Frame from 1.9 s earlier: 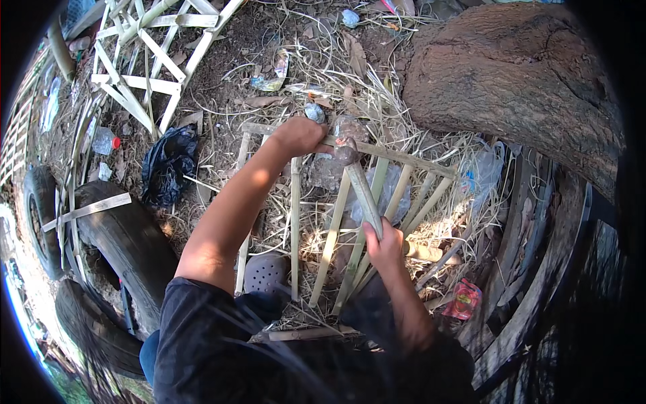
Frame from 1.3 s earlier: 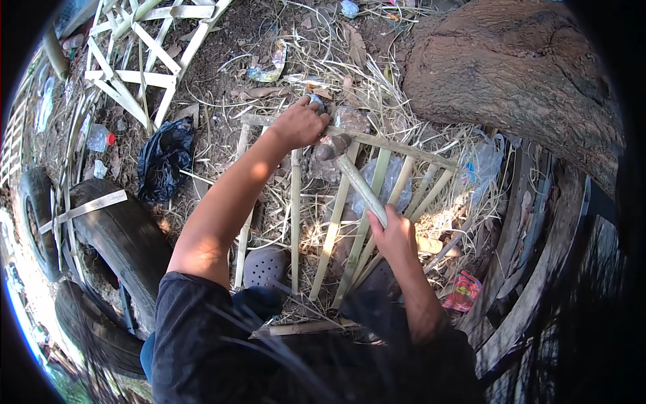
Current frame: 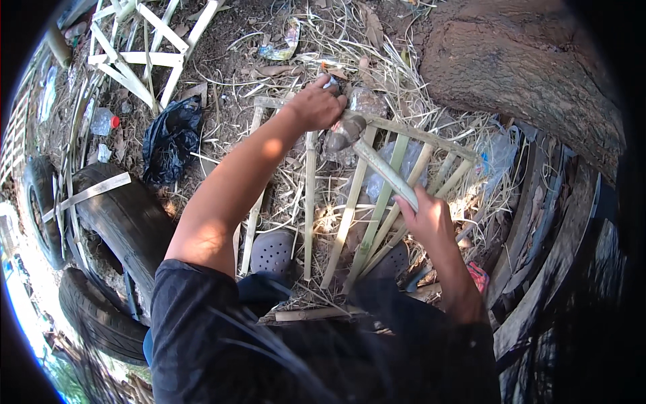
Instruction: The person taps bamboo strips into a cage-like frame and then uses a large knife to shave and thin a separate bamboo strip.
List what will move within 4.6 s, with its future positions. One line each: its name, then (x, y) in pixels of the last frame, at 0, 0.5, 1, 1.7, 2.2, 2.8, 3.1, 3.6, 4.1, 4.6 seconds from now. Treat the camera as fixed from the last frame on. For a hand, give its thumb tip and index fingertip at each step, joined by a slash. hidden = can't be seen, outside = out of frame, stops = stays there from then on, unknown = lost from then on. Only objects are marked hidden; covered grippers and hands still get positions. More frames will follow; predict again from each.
hammer with a bamboo handle: (378, 163) (389, 150) (401, 153) (400, 154) (402, 152) (423, 158) (521, 232) (508, 293) hidden hidden
comb-shaped bamboo slat frame: (352, 196) (352, 192) (351, 198) (347, 199) (345, 198) (346, 202) (355, 224) outside outside outside
left hand: (336, 105)/(331, 101) (347, 117)/(333, 102) (352, 120)/(334, 98) (353, 120)/(335, 98) (356, 120)/(335, 99) (356, 122)/(339, 101) (350, 163)/(330, 136) outside outside outside
right hand: (398, 198)/(413, 199) (402, 195)/(407, 202) (409, 193)/(409, 197) (408, 197)/(408, 207) (413, 192)/(413, 209) (434, 202)/(435, 212) (513, 273)/(509, 273) (477, 316)/(468, 319) (440, 304)/(434, 306) (422, 285)/(419, 285)

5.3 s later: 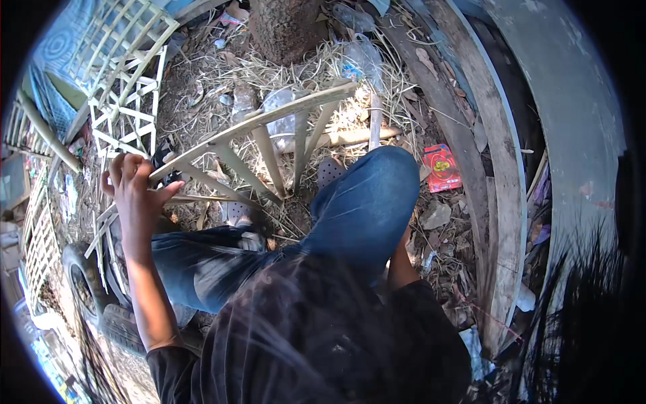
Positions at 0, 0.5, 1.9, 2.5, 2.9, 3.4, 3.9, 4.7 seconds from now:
comb-shaped bamboo slat frame: (245, 168) (207, 153) outside outside outside (110, 54) (129, 148) (173, 137)
left hand: (173, 183)/(151, 164) (161, 121)/(151, 111) unknown
right hand: (390, 220)/(391, 221) (405, 194)/(408, 194) (152, 122)/(144, 62) (180, 142)/(176, 87) (198, 114)/(200, 66) (222, 88)/(228, 43) (205, 126)/(214, 83) (218, 167)/(217, 137)

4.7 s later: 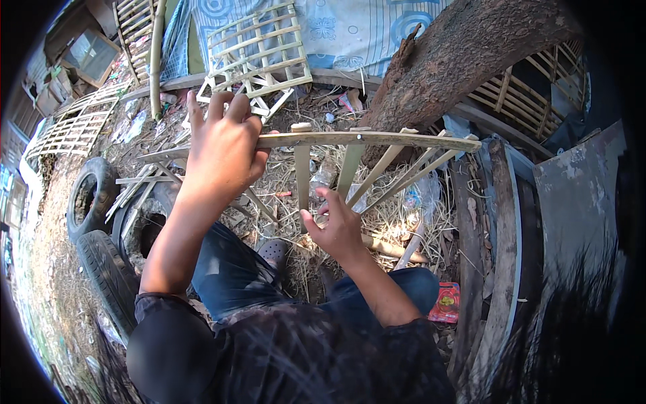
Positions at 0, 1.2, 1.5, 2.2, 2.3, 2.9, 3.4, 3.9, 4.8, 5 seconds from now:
comb-shaped bamboo slat frame: (303, 174) (272, 173) (268, 168) (267, 169) (275, 168) (307, 176) (299, 187) (309, 173) (279, 179) (286, 185)
left hand: (248, 150)/(243, 135) (212, 120)/(206, 112) (198, 119)/(193, 108) (208, 106)/(202, 96) (217, 104)/(208, 98) (290, 131)/(285, 114) (268, 135)/(268, 101) (208, 227)/(191, 209) (214, 225)/(202, 214) (214, 226)/(204, 215)
right hand: (307, 212)/(321, 193) (358, 181)/(375, 161) (377, 173)/(401, 154) (410, 165)/(407, 160) (413, 166)/(411, 160) (357, 136)/(361, 117) (339, 137)/(345, 133) (345, 111)/(348, 109) (310, 117)/(315, 116) (321, 120)/(324, 123)

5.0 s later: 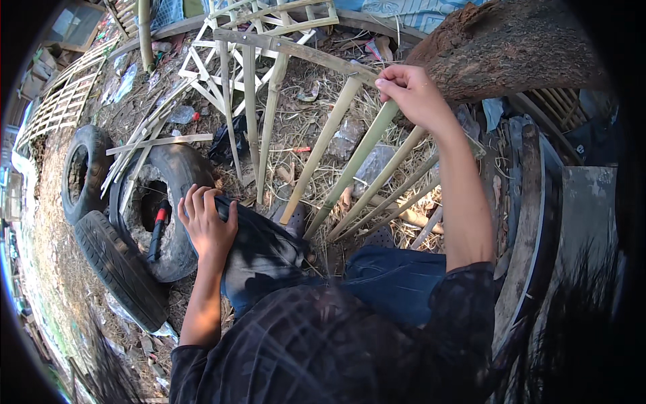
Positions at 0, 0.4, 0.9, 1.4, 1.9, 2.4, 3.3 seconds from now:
comb-shaped bamboo slat frame: (317, 149) (333, 138) (337, 146) (337, 131) stops
single flat bamboo strip: (158, 141) (158, 141) (158, 141) (158, 141) (158, 141) (156, 145) (166, 122)
left hand: (230, 205)/(217, 193) (231, 207)/(221, 198) (246, 208)/(239, 202) (295, 193)/(285, 187) (209, 148)/(214, 151) (196, 141)/(205, 139) (254, 272)/(262, 272)
right hand: (378, 81)/(378, 84) (379, 77)/(382, 82) (385, 94)/(388, 91) (389, 174)/(394, 146) (491, 238)/(509, 228) (479, 248)/(491, 244) (460, 251)/(473, 241)

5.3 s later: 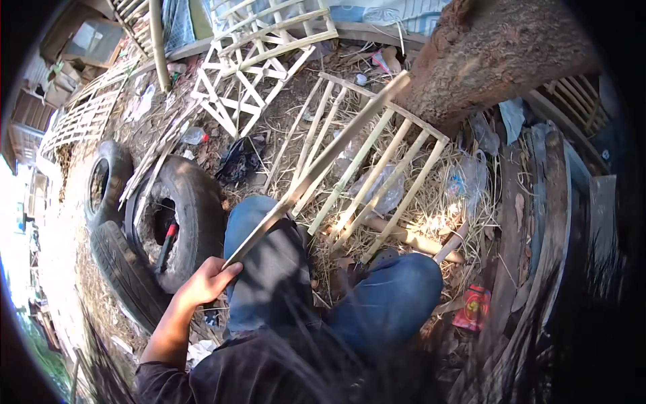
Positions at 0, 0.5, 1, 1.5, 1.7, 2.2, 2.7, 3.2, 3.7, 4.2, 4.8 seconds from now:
single flat bamboo strip: (315, 172) (303, 186) (287, 211) (291, 208) (287, 203) (299, 206) (320, 202) (327, 200) (331, 185) (335, 184) (319, 188)
large knife with a black handle: hidden hidden (377, 170) (301, 193) (311, 181) (345, 156) (300, 185) (292, 212) (282, 208) (342, 139) (432, 124)
left hand: (236, 265)/(224, 287) (267, 258)/(255, 287) (290, 252)/(267, 276) (292, 253)/(273, 276) (293, 253)/(274, 277) (294, 252)/(276, 278) (294, 251)/(273, 272) (292, 253)/(277, 275) (290, 243)/(267, 262) (281, 244)/(257, 259) (280, 242)/(258, 259)
right hand: (415, 292)/(427, 289) (462, 289)/(470, 290) (401, 274)/(416, 265) (366, 240)/(378, 227) (367, 237)/(381, 229) (392, 224)/(403, 220) (362, 239)/(376, 233) (372, 238)/(382, 232) (342, 250)/(356, 244) (381, 217)/(391, 216) (434, 197)/(443, 199)

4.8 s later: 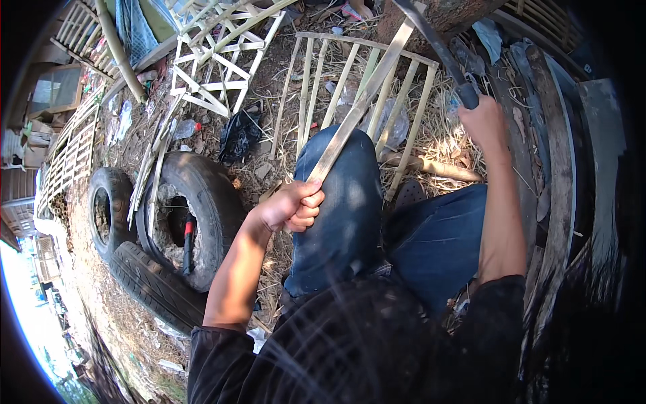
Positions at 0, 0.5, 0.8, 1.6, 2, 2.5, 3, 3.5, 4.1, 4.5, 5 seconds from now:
single flat bamboo strip: (365, 99) (371, 103) (380, 98) (446, 134) (470, 115) (372, 144) (367, 148) (372, 147) (370, 145) (367, 145) (359, 142)
large knife with a black handle: (440, 48) (338, 105) (472, 58) (430, 105) (423, 75) (338, 145) (346, 118) (318, 149) (487, 41) (328, 153) (466, 42)
left hand: (321, 177)/(300, 201) (327, 178)/(307, 203) (322, 180)/(298, 203) (394, 234)/(384, 262) (383, 231)/(374, 256) (306, 246)/(298, 263) (307, 247)/(295, 265) (305, 247)/(295, 268) (301, 243)/(290, 266) (296, 237)/(277, 257) (288, 234)/(274, 257)
right hand: (456, 113)/(463, 116) (416, 139)/(423, 135) (495, 120)/(501, 123) (407, 211)/(414, 200) (416, 215)/(427, 210) (390, 197)/(413, 171) (407, 147)/(437, 131) (372, 177)/(406, 154) (510, 100)/(526, 114) (392, 179)/(417, 155) (481, 100)/(497, 103)

